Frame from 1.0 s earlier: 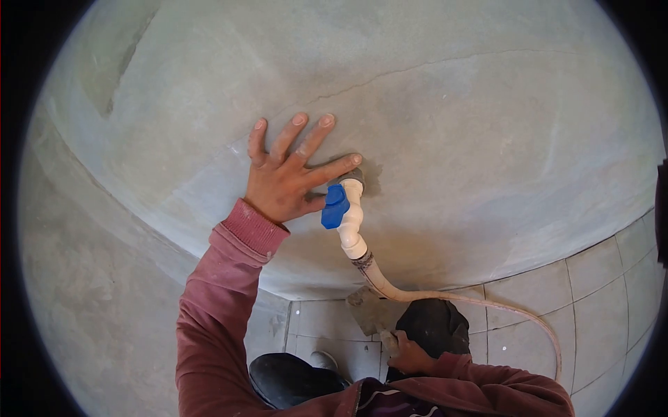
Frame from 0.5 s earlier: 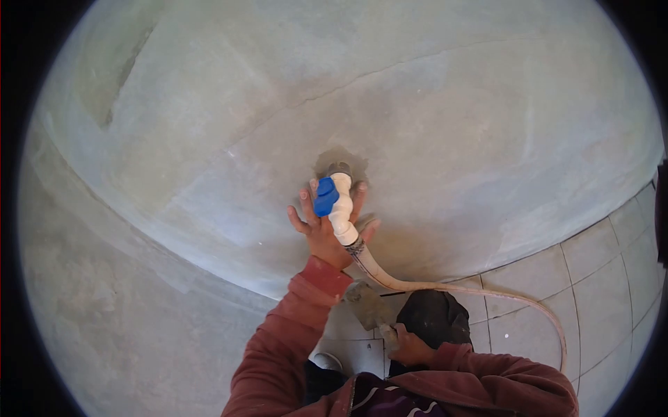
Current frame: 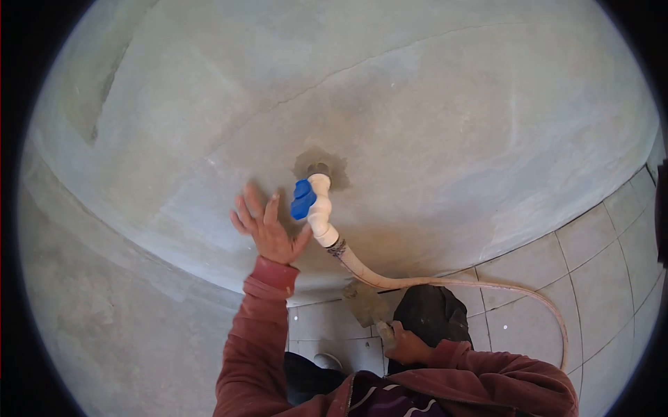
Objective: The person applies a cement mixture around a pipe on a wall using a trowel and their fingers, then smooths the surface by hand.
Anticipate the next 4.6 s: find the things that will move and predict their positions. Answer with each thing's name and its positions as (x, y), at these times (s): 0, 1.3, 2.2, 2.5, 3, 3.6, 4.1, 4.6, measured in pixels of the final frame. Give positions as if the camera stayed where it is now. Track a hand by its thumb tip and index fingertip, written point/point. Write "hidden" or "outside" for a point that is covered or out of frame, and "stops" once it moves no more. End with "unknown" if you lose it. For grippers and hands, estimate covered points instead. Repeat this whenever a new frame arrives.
cement-covered trowel: (368, 306) (366, 323) (366, 322) (362, 318) (366, 316) (364, 307) (369, 311) (372, 310)
left hand: (310, 216)/(278, 188) (343, 223)/(302, 191) (341, 210)/(304, 171) (322, 211)/(297, 175) (318, 218)/(288, 182) (304, 190)/(290, 173) (399, 202)/(373, 164) (390, 193)/(368, 152)

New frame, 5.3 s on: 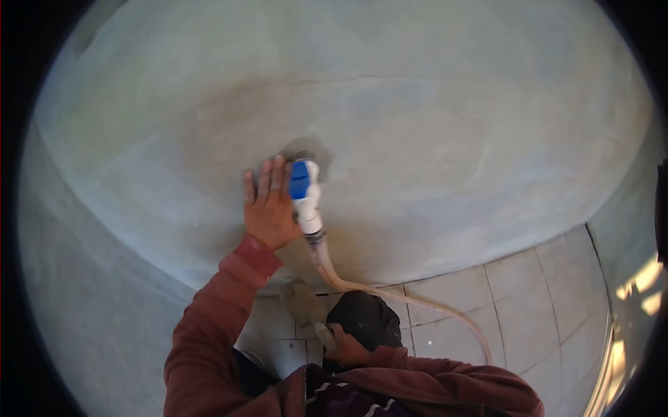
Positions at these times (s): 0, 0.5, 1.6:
left hand: (309, 208)/(288, 164) (285, 179)/(304, 140) (363, 210)/(358, 164)

